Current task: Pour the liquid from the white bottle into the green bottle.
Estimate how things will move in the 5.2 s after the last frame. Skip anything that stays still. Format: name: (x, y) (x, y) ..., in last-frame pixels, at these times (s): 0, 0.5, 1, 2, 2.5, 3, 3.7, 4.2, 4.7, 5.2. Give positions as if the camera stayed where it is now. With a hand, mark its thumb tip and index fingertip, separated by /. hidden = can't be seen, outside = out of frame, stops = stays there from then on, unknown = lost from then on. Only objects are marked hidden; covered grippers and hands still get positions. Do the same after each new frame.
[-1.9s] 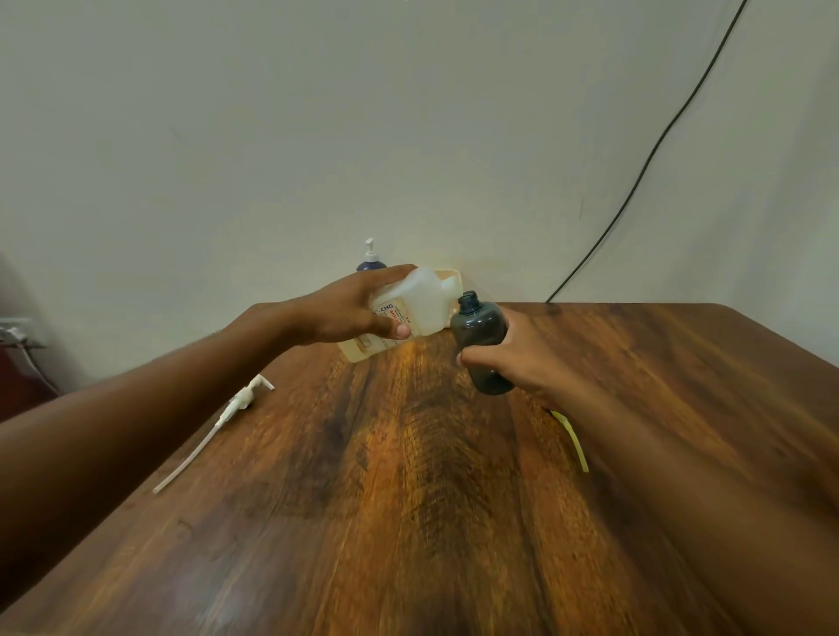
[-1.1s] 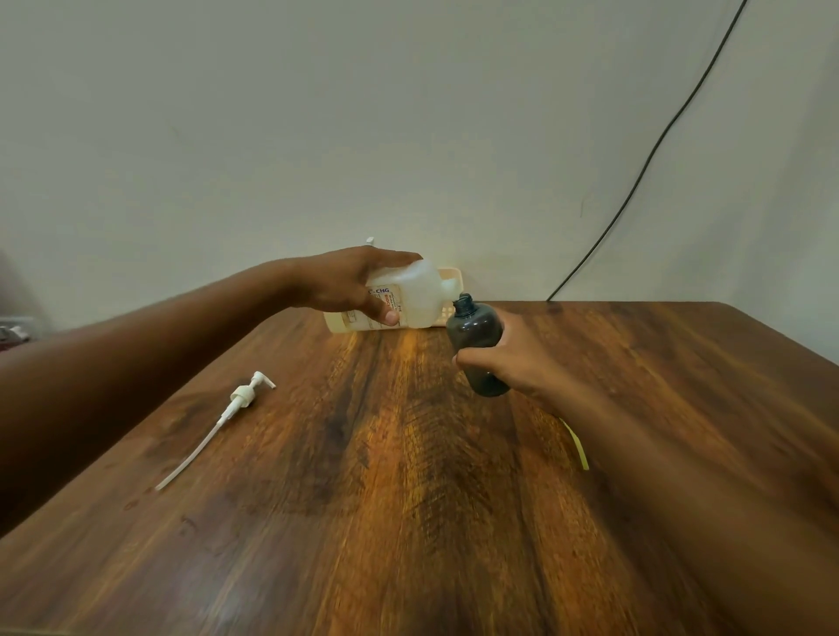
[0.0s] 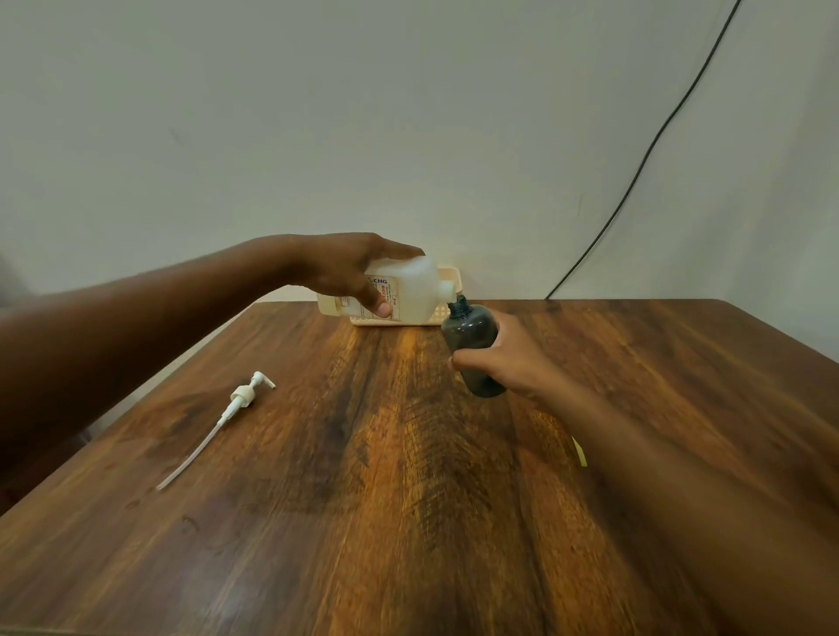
white translucent labelled bottle: (387, 291) (389, 289) (390, 287) (390, 282) (392, 279) (392, 279) (390, 274) stops
left hand: (392, 311)/(421, 255) (391, 308)/(423, 251) (393, 307)/(426, 249) (393, 300)/(427, 249) (394, 298)/(430, 246) (394, 299)/(430, 247) (391, 295)/(429, 246) (389, 294)/(429, 245) stops

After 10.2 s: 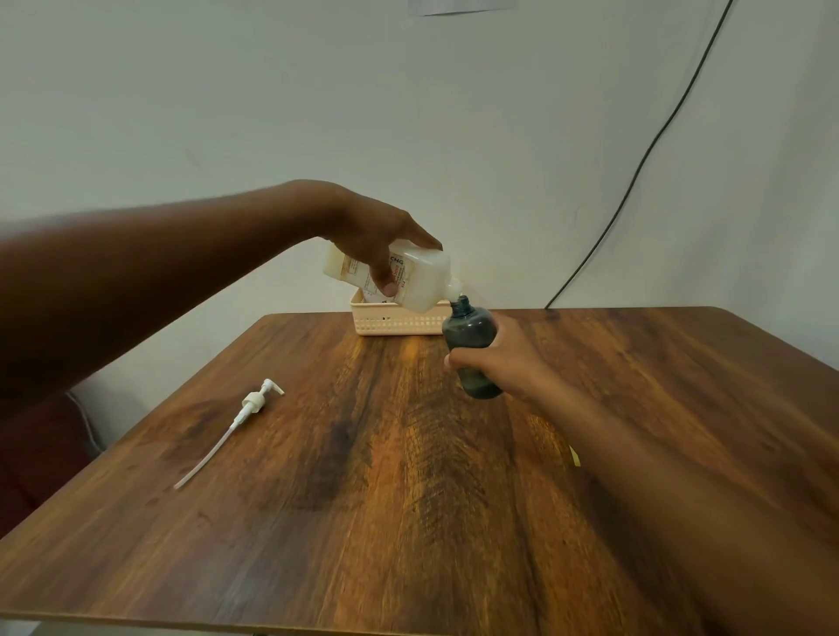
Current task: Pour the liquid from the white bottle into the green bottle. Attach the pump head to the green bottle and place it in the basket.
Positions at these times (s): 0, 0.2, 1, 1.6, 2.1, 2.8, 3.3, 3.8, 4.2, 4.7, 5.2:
white translucent labelled bottle: (393, 271) (393, 271) (395, 297) (360, 342) (297, 386) (298, 378) stops
dark green bottle: (473, 349) (472, 349) (471, 347) (463, 343) (437, 358) (488, 365) (607, 371) (672, 386) (628, 387) (501, 380) (437, 382)
dark green pump head with yellow tube: (574, 455) (574, 455) (574, 455) (574, 455) (574, 455) (574, 455) (574, 455) (554, 416) (518, 397) (421, 345) (385, 246)
left hand: (394, 289)/(440, 248) (392, 288)/(440, 248) (407, 314)/(429, 264) (370, 348)/(371, 302) (304, 399)/(308, 349) (347, 320)/(319, 269) (524, 348)/(506, 313) (560, 395)/(552, 396) (522, 383)/(527, 370) (429, 333)/(432, 306) (408, 228)/(402, 194)
right hand: (445, 358)/(455, 319) (444, 358)/(455, 319) (439, 352)/(457, 316) (431, 343)/(452, 316) (405, 363)/(428, 326) (452, 366)/(479, 331) (569, 369)/(593, 339) (630, 381)/(665, 349) (590, 386)/(614, 358) (466, 380)/(489, 348) (405, 387)/(427, 348)

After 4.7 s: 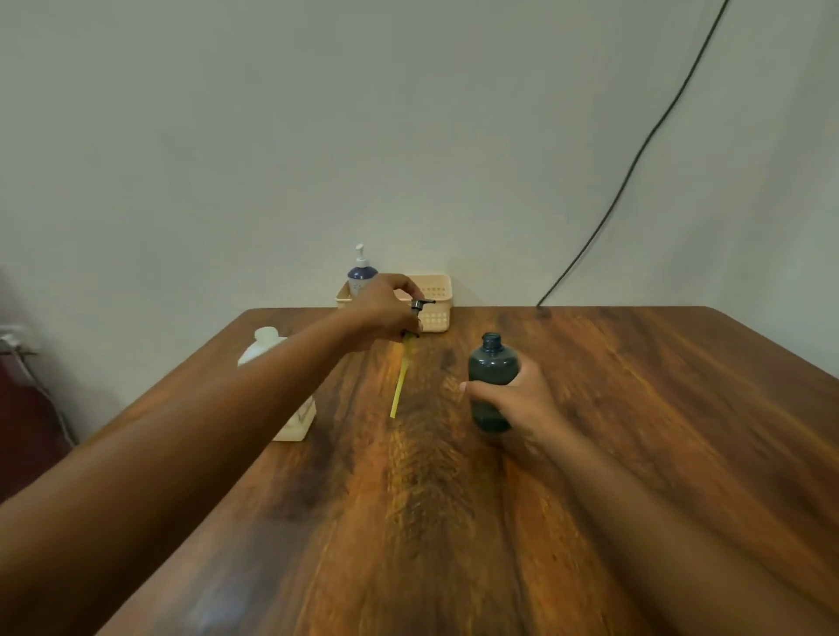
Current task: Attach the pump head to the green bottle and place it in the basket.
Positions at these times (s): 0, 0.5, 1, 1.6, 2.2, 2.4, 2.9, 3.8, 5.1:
dark green bottle: (493, 384) (427, 386) (432, 375) (445, 366) (453, 362) (459, 360) (457, 351) (464, 356) (467, 356)
dark green pump head with yellow tube: (408, 349) (399, 244) (422, 282) (444, 301) (451, 294) (456, 293) (454, 281) (464, 289) (467, 288)
left hand: (419, 333)/(422, 305) (396, 223)/(390, 185) (425, 261)/(422, 220) (448, 315)/(443, 273) (469, 303)/(447, 262) (459, 309)/(453, 264) (479, 296)/(442, 233) (457, 309)/(447, 239) (465, 301)/(458, 232)
right hand: (456, 384)/(481, 350) (392, 391)/(415, 349) (395, 377)/(421, 340) (407, 363)/(438, 325) (416, 357)/(446, 321) (424, 357)/(448, 322) (424, 348)/(445, 314) (429, 350)/(447, 324) (434, 351)/(451, 318)

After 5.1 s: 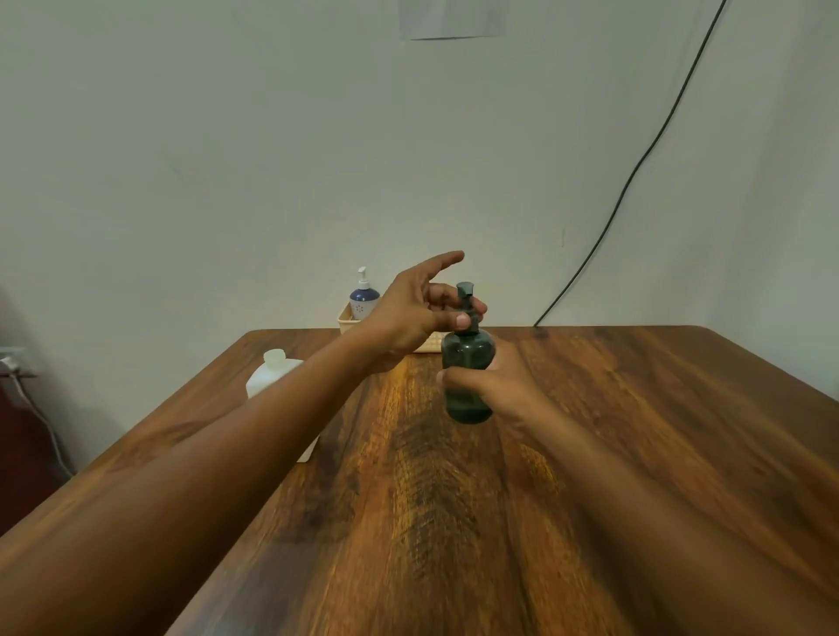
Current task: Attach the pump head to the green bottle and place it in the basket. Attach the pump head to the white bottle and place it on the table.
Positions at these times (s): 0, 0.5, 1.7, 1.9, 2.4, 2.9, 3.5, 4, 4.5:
white translucent labelled bottle: (273, 379) (273, 379) (273, 379) (273, 379) (273, 379) (273, 379) (273, 379) (273, 379) (274, 410)
dark green bottle: (468, 375) (465, 378) (403, 290) (399, 280) (394, 294) (392, 309) stops
dark green pump head with yellow tube: (467, 309) (464, 310) (405, 241) (400, 237) (397, 265) (395, 285) stops
left hand: (465, 322)/(457, 256) (475, 324)/(458, 263) (360, 272)/(347, 227) (352, 281)/(341, 241) (343, 300)/(335, 266) (341, 308)/(334, 277) (333, 311)/(322, 277) (295, 350)/(282, 315) (254, 369)/(246, 335)
right hand: (436, 370)/(451, 338) (434, 377)/(446, 343) (381, 270)/(397, 261) (379, 264)/(395, 255) (381, 289)/(395, 275) (382, 309)/(394, 295) (376, 296)/(406, 276) (328, 323)/(357, 301) (243, 425)/(292, 351)

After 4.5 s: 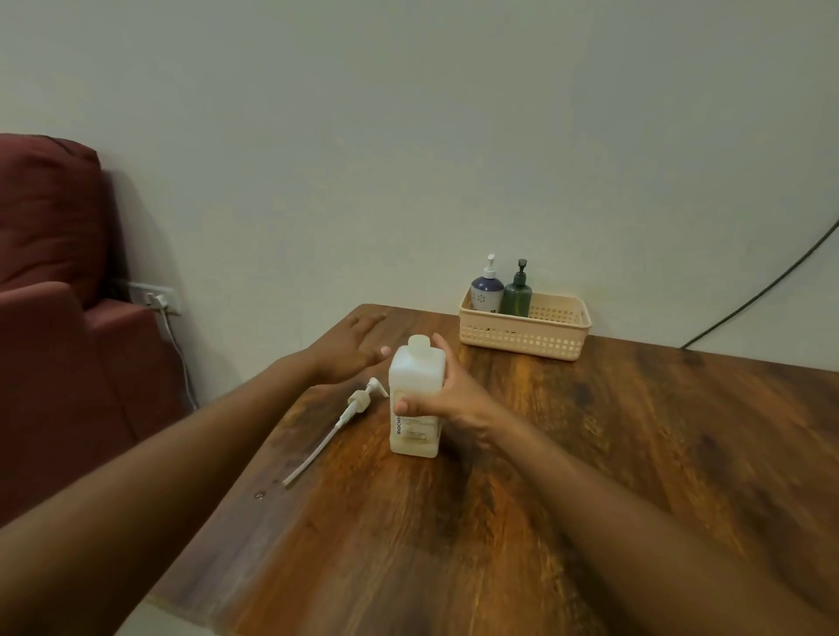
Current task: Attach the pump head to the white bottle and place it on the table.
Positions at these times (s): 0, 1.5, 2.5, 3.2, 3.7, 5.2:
white translucent labelled bottle: (417, 399) (598, 434) (624, 439) (648, 401) (649, 398) (660, 384)
white pump head with tube: (343, 421) (568, 300) (733, 233) (705, 293) (707, 291) (713, 267)
left hand: (390, 348)/(382, 311) (590, 267)/(588, 220) (738, 174)/(726, 115) (703, 311)/(690, 252) (705, 309)/(687, 245) (701, 288)/(666, 225)
right hand: (390, 410)/(431, 336) (570, 431)/(602, 385) (595, 438)/(623, 384) (615, 391)/(645, 352) (624, 385)/(649, 343) (636, 376)/(647, 328)

